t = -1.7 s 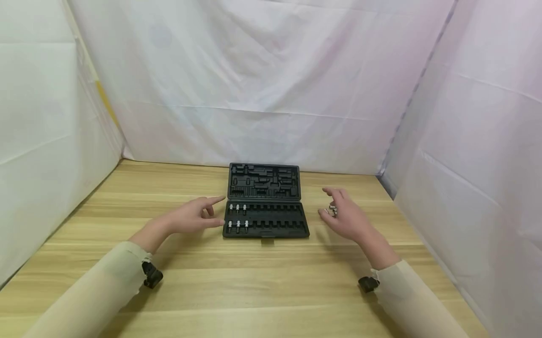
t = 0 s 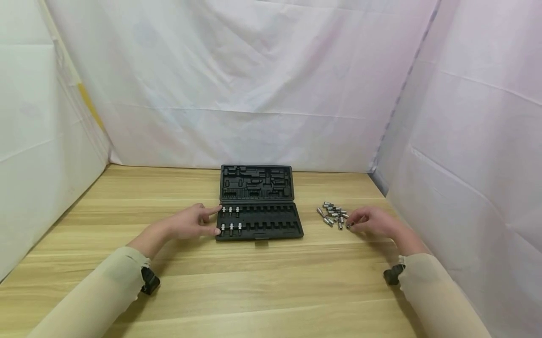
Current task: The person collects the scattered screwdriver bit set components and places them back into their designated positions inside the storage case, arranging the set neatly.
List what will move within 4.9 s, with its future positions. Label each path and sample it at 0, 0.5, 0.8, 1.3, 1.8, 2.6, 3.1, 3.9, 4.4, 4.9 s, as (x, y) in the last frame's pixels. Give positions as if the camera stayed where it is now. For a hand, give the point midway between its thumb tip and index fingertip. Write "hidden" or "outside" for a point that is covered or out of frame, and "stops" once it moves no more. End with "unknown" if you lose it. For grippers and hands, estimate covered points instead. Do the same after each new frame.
silver socket screwdriver bit: (348, 225) (348, 225) (345, 219) (328, 207) (311, 200) (289, 195) (280, 193) (266, 194) (254, 201) (245, 207)
right hand: (350, 229) (350, 228) (347, 221) (331, 211) (310, 198) (288, 195) (279, 193) (266, 195) (253, 202) (244, 208)

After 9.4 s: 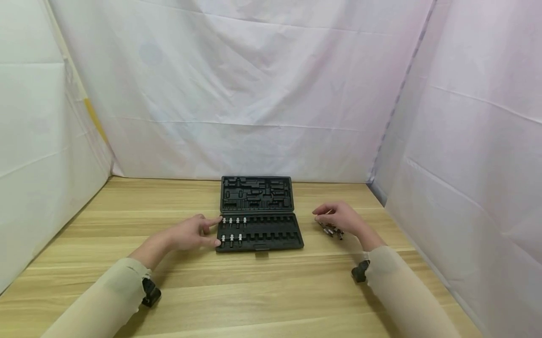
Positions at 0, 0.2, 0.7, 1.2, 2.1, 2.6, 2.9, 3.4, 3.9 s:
silver socket screwdriver bit: hidden hidden (345, 225) (345, 225) (352, 221) (334, 209) (317, 202) (294, 200) (277, 201)
right hand: (316, 216) (325, 215) (348, 225) (348, 228) (357, 223) (337, 209) (319, 201) (294, 198) (278, 201)

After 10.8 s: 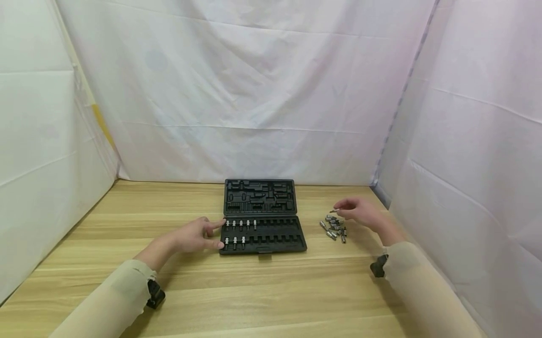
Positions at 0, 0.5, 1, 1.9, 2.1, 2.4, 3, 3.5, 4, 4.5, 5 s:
silver socket screwdriver bit: (334, 210) (307, 208) (287, 209) (267, 210) (265, 211) (264, 215) (262, 221) stops
right hand: (337, 211) (309, 207) (287, 205) (266, 211) (265, 212) (263, 215) (261, 222) (261, 223) (261, 223) (263, 222) (278, 217)

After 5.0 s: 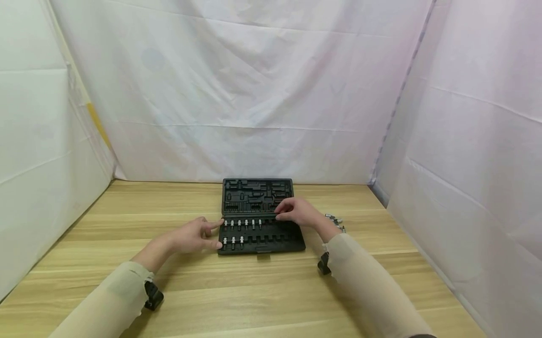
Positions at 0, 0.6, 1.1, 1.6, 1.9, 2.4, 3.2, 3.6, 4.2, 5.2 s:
silver socket screwdriver bit: (340, 222) (340, 222) (340, 222) (340, 221) (340, 221) (344, 222) (332, 212) (311, 212) (289, 206) (276, 209)
right hand: (276, 217) (295, 215) (330, 212) (342, 222) (341, 222) (349, 224) (334, 213) (313, 212) (291, 204) (276, 205)

